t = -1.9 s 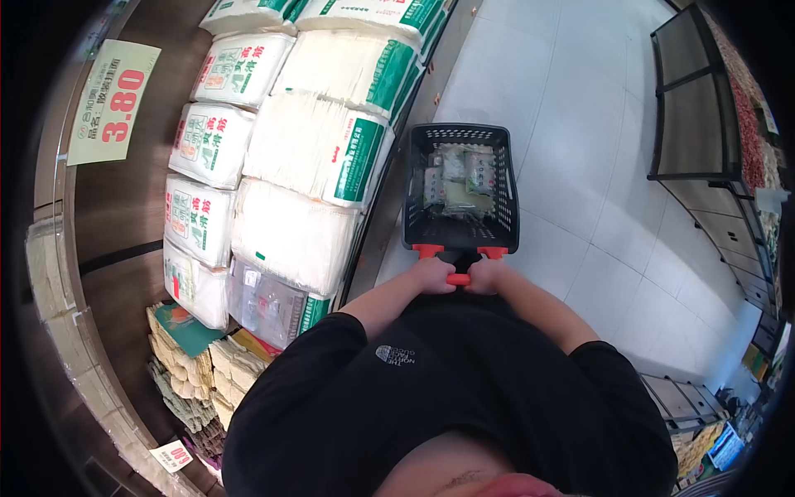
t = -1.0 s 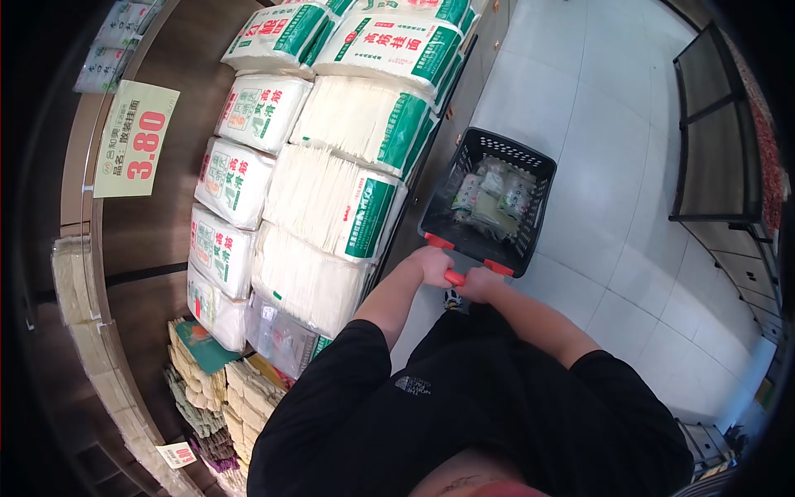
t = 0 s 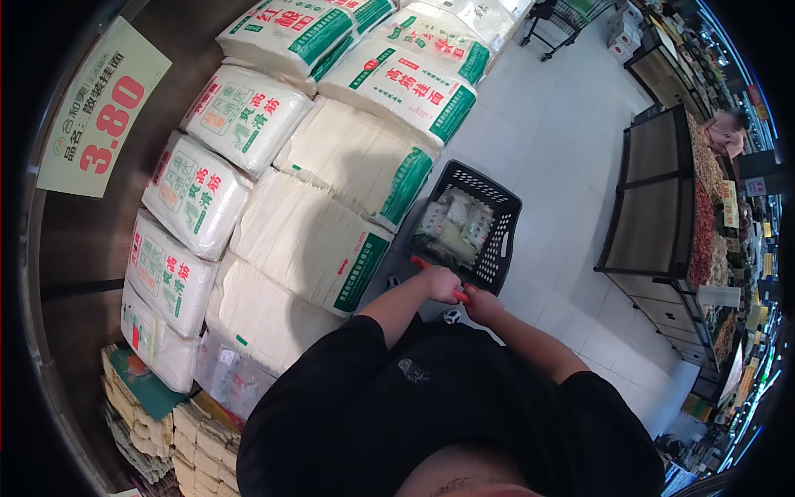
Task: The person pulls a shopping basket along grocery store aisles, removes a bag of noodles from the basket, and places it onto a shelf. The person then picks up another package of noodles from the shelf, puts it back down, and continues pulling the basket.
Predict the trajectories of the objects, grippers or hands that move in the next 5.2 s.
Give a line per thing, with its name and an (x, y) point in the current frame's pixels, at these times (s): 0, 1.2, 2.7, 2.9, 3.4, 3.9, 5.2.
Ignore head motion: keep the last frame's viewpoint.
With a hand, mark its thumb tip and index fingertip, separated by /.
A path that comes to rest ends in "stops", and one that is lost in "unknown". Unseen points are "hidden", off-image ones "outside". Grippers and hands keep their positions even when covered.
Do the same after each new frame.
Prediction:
black shopping basket with red handle: (467, 226) (498, 282) (501, 324) (502, 320) (486, 343) (468, 343) (405, 350)
left hand: (452, 304)/(447, 292) (509, 330)/(504, 323) (544, 345)/(531, 345) (548, 341)/(535, 342) (552, 337)/(536, 333) (526, 332)/(529, 328) (478, 318)/(476, 320)
right hand: (466, 303)/(467, 296) (521, 323)/(516, 315) (548, 330)/(544, 323) (555, 323)/(551, 318) (552, 321)/(545, 315) (534, 309)/(530, 306) (463, 301)/(461, 297)

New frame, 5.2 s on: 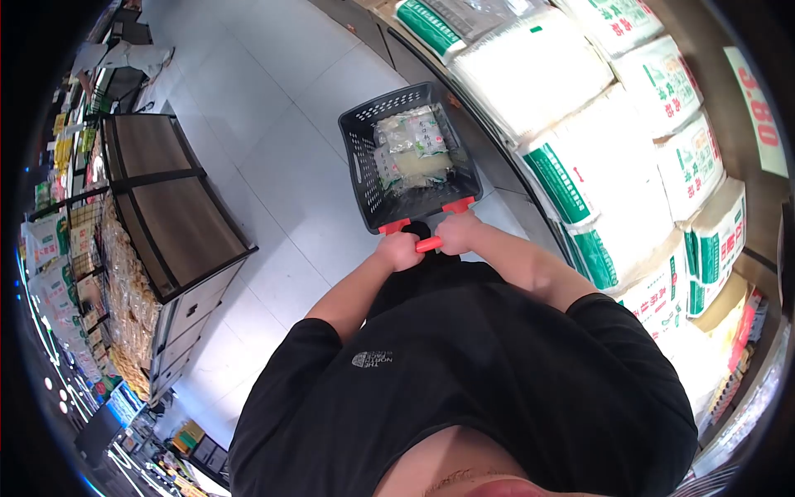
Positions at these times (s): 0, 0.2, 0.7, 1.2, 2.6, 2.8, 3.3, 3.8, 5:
black shopping basket with red handle: (410, 157) (401, 146) (380, 123) (373, 99) (328, 55) (324, 50) (316, 37) (307, 25) (266, 6)
left hand: (419, 255)/(414, 250) (423, 240)/(417, 237) (416, 212)/(412, 212) (405, 184)/(399, 186) (354, 115)/(354, 121) (348, 106)/(347, 111) (338, 86)/(337, 91) (326, 68)/(327, 74) (283, 25)/(286, 31)
right hand: (448, 245)/(450, 243) (452, 231)/(454, 229) (444, 199)/(450, 197) (430, 167)/(434, 166) (378, 100)/(385, 99) (373, 92)/(381, 91) (362, 71)/(368, 71) (348, 50)/(354, 51) (302, 9)/(305, 12)

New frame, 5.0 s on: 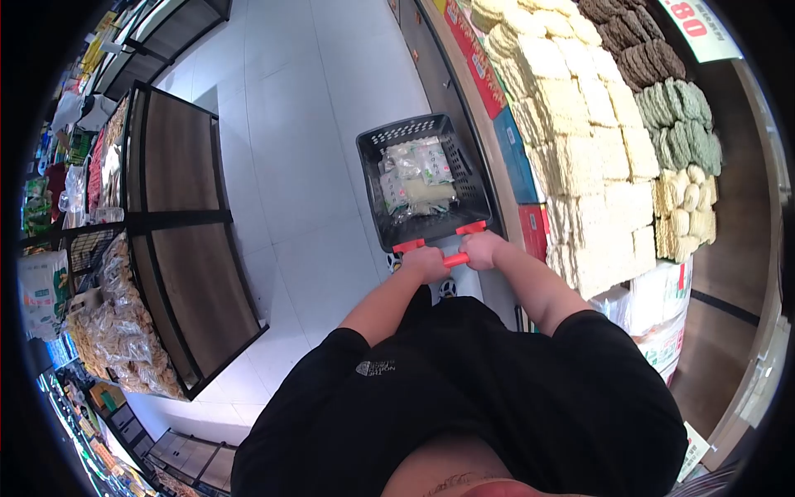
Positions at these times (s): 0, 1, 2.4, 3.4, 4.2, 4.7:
black shopping basket with red handle: (422, 181) (417, 103) (376, 31) (373, 1) outside outside
left hand: (444, 271)/(438, 266) (413, 185)/(406, 186) (383, 77)/(381, 82) (367, 41)/(362, 45) (364, 16)/(362, 24) outside/(354, 2)
right hand: (472, 262)/(470, 258) (445, 172)/(440, 175) (412, 72)/(409, 75) (394, 29)/(392, 35) (386, 7)/(388, 12) outside

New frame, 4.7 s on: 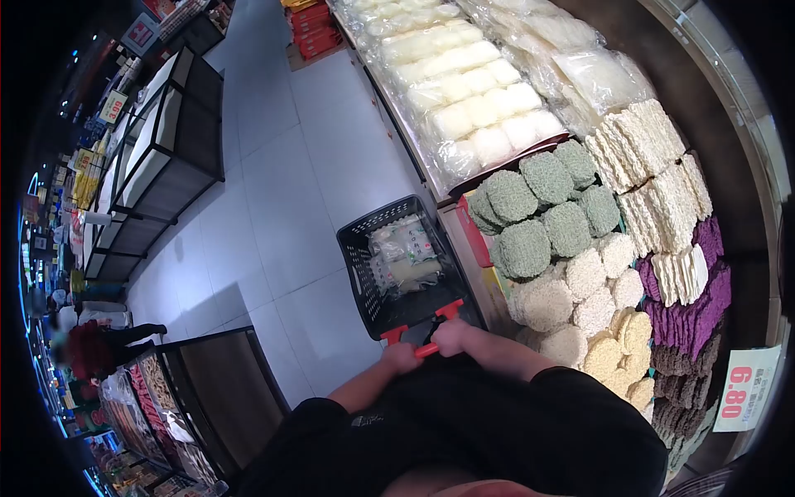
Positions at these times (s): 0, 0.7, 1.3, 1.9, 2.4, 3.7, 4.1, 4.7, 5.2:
black shopping basket with red handle: (400, 266) (364, 220) (345, 188) (335, 154) (320, 132) (298, 99) (294, 83) (282, 66) (284, 51)
left hand: (421, 361)/(415, 354) (399, 305)/(395, 302) (368, 259)/(368, 258) (355, 217)/(354, 219) (335, 184)/(335, 188) (301, 144)/(302, 149) (286, 120)/(286, 126) (276, 90)/(278, 94) (275, 73)/(277, 77)
right hand: (445, 349)/(443, 347) (423, 292)/(421, 292) (392, 247)/(394, 247) (374, 196)/(377, 198) (350, 164)/(355, 167) (315, 125)/(318, 129) (300, 105)/(304, 112) (291, 84)/(296, 86) (289, 65)/(292, 68)

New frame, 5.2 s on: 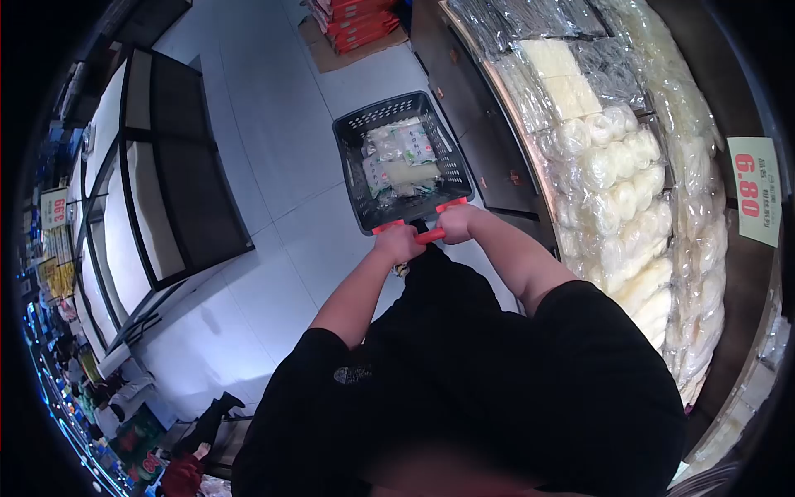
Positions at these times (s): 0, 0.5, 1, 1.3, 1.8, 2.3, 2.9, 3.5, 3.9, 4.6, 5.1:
black shopping basket with red handle: (404, 162) (410, 123) (391, 119) (377, 109) (382, 155) (387, 225) (399, 227) (404, 195) (414, 166) (443, 140) (432, 115)
left hand: (421, 250)/(414, 243) (390, 205)/(385, 198) (371, 197)/(371, 191) (347, 170)/(347, 173) (324, 207)/(328, 208) (320, 236)/(327, 234) (287, 175)/(300, 167) (235, 146)/(235, 146) (262, 100)/(263, 100) (322, 22)/(323, 26) outside
right hand: (450, 240)/(450, 237) (424, 197)/(422, 195) (412, 193)/(413, 192) (365, 180)/(372, 185) (355, 216)/(357, 220) (331, 270)/(338, 272) (334, 244)/(348, 251) (365, 192)/(378, 209) (376, 166)/(382, 180) (422, 117)/(420, 131) (378, 87)/(387, 100)

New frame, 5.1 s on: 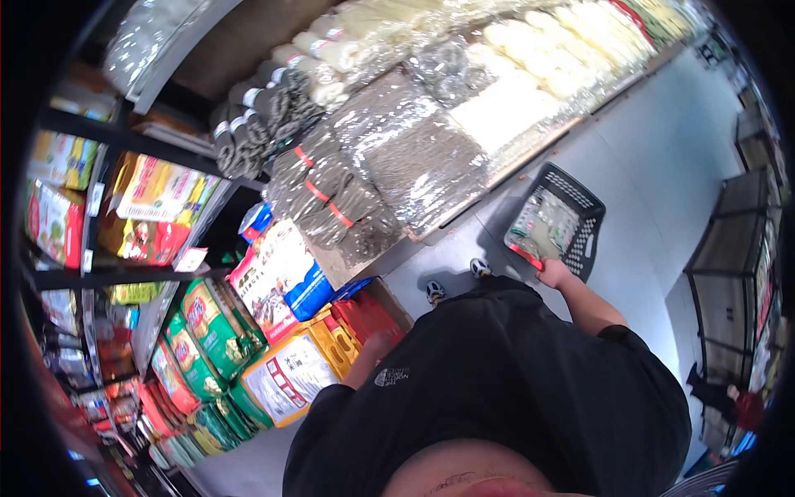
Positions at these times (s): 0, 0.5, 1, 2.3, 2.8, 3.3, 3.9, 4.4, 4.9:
black shopping basket with red handle: (554, 224) (563, 232) (584, 220) (600, 174) (623, 169) (634, 151) (641, 127) (650, 124) (660, 123)
left hand: (392, 337)/(389, 332) (502, 244)/(501, 243) (537, 278)/(539, 264) (572, 217)/(575, 213) (590, 196)/(584, 193) (612, 177)/(604, 173) (635, 152)/(628, 151) (641, 142)/(635, 142) (647, 135)/(640, 132)
right hand: (537, 275)/(541, 266) (552, 301)/(556, 296) (565, 290)/(566, 289) (583, 230)/(584, 235) (599, 202)/(600, 211) (618, 182)/(619, 192) (636, 164)/(637, 173) (645, 151)/(644, 159) (653, 139)/(652, 149)

